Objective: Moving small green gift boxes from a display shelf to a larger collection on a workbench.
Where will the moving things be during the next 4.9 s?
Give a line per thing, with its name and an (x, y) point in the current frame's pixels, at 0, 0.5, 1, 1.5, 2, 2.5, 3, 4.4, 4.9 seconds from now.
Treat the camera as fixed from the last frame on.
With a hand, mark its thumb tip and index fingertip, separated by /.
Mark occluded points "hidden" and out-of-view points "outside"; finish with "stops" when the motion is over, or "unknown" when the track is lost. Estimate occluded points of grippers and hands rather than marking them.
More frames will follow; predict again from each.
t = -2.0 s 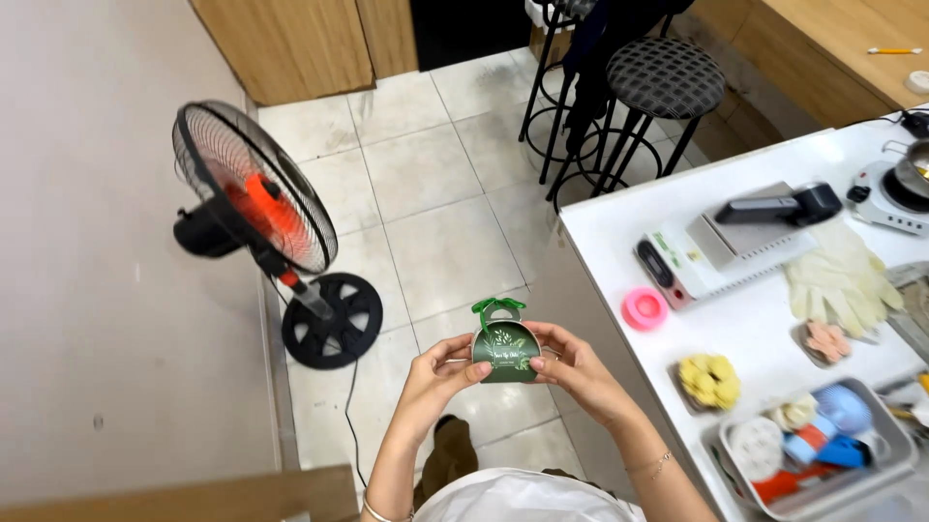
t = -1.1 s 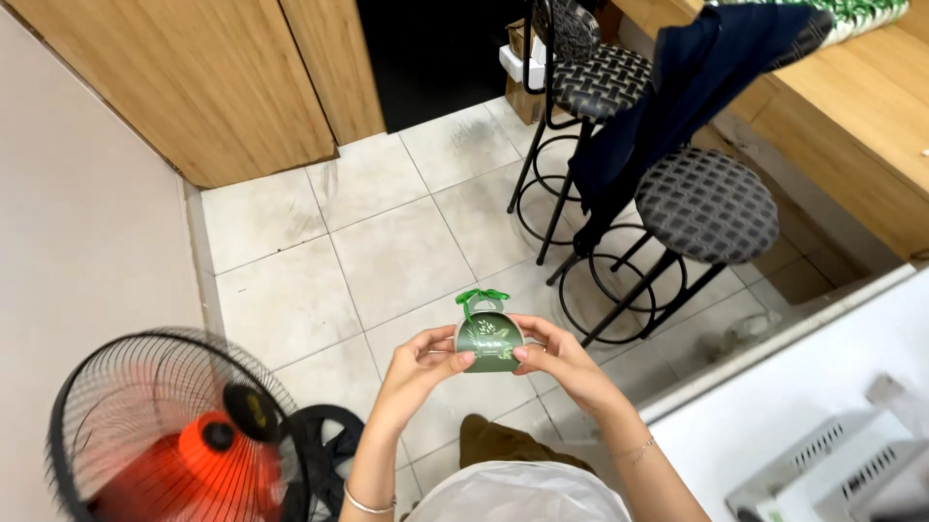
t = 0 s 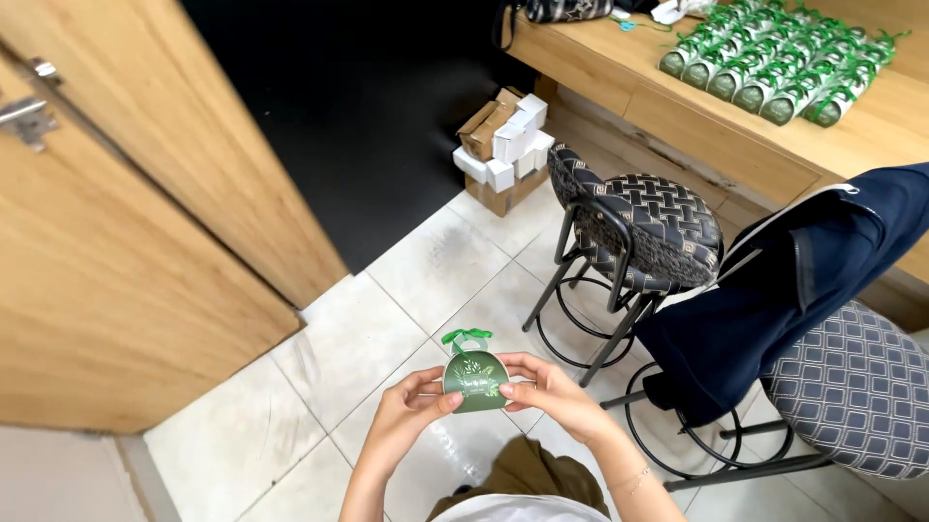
green gift box with ribbon: (475, 378) (461, 205) (494, 143) (532, 83) (569, 65) (688, 57) (822, 92) (825, 116) (825, 116)
left hand: (459, 399)/(445, 372) (448, 206)/(437, 205) (482, 150)/(478, 134) (514, 102)/(533, 80) (551, 75)/(579, 58) (648, 66)/(670, 50) (682, 67)/(694, 60) (633, 58)/(643, 65) (568, 85)/(583, 95)
right hand: (505, 388)/(491, 365) (481, 202)/(474, 195) (490, 146)/(507, 133) (537, 79)/(571, 59) (573, 65)/(586, 57) (694, 64)/(704, 55) (826, 99)/(843, 91) (686, 95)/(699, 95) (579, 93)/(588, 96)

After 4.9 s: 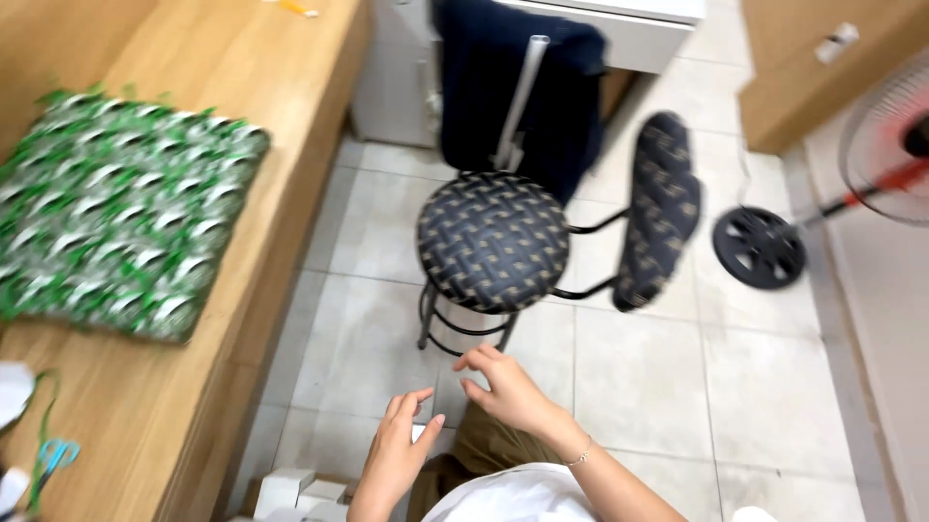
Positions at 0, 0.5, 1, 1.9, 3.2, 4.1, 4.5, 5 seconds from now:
left hand: (441, 417)/(430, 390) (663, 386)/(662, 360) (836, 292)/(820, 263) (880, 103)/(866, 89) outside outside outside outside
right hand: (464, 384)/(459, 369) (666, 377)/(659, 365) (849, 301)/(840, 295) (905, 105)/(897, 103) outside outside outside outside

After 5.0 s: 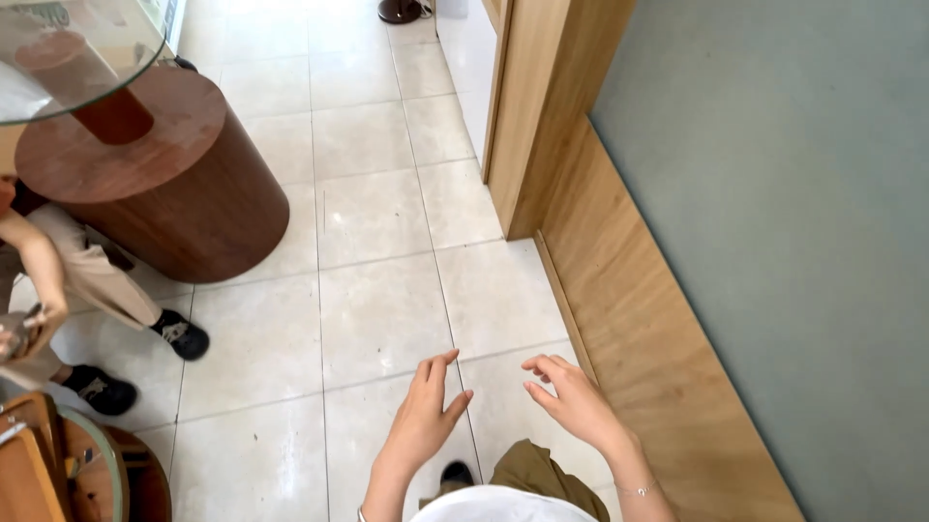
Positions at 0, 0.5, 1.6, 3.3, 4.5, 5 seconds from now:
left hand: (470, 396)/(454, 355) (450, 205)/(437, 184) (395, 8)/(392, 7) outside outside outside
right hand: (525, 383)/(524, 369) (493, 194)/(493, 190) outside outside outside outside

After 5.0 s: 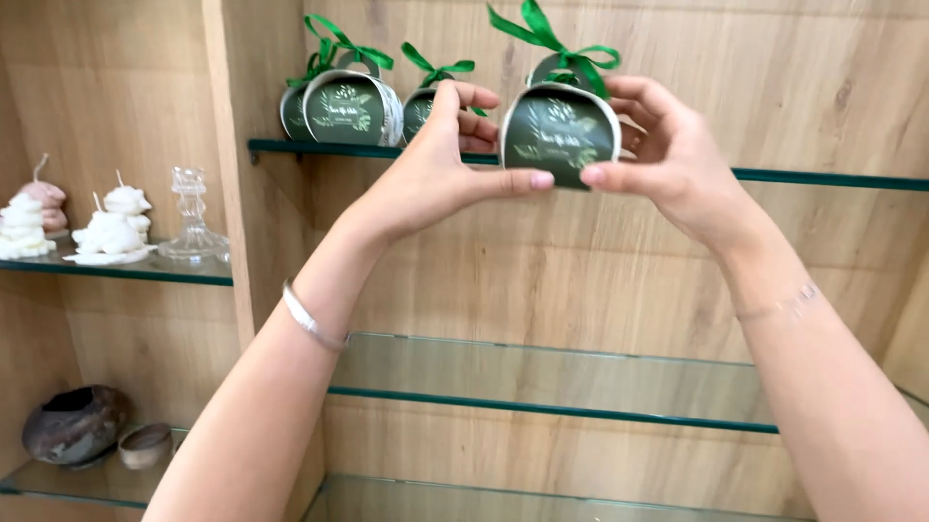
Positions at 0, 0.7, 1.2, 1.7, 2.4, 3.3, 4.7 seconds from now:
green gift box with ribbon: (559, 133) outside outside outside hidden hidden hidden
left hand: (544, 186)/(491, 107) outside outside outside unknown
right hand: (589, 184)/(592, 93) outside outside unknown

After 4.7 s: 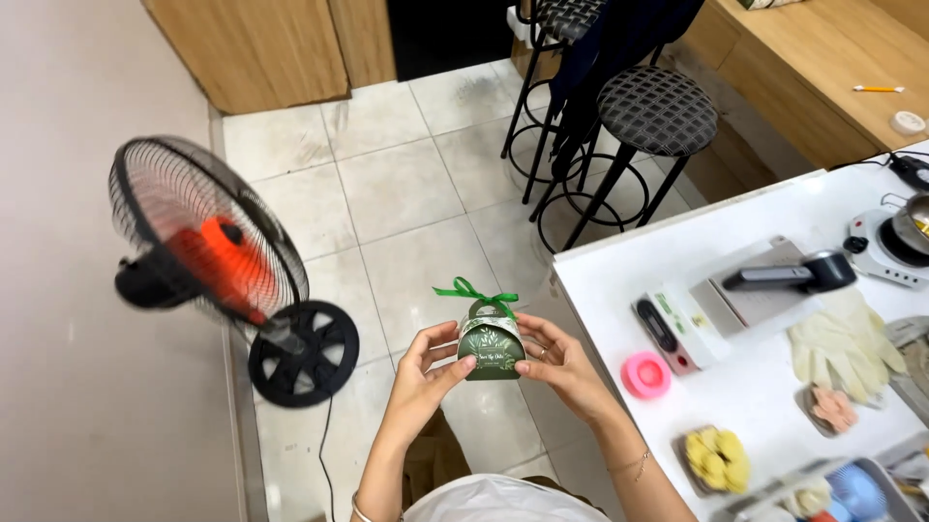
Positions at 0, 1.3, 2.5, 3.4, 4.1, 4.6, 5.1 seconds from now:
green gift box with ribbon: (491, 344) outside outside outside outside outside outside
left hand: (470, 358)/(456, 324) outside outside outside outside outside outside
right hand: (518, 367)/(512, 318) outside outside outside outside outside outside

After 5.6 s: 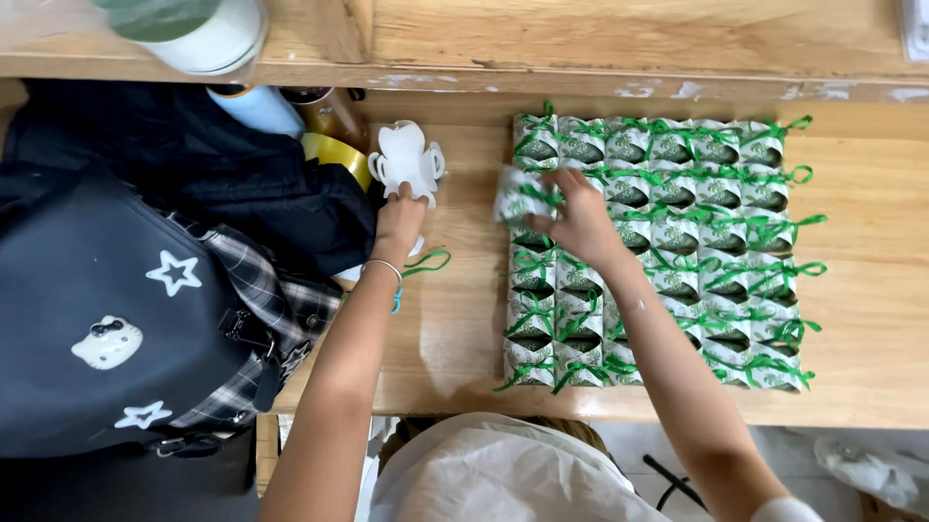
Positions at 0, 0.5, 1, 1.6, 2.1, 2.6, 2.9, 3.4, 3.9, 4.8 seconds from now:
green gift box with ribbon: (525, 199) (482, 144) (481, 137) (474, 139) (474, 139) hidden hidden hidden hidden hidden
left hand: (415, 210)/(422, 203) (419, 247)/(420, 200) (410, 356)/(399, 318) (359, 418)/(341, 385) outside outside outside outside outside outside
right hand: (526, 220)/(539, 181) (482, 155)/(485, 120) (485, 147)/(490, 119) (435, 234)/(439, 191) outside outside outside outside outside outside

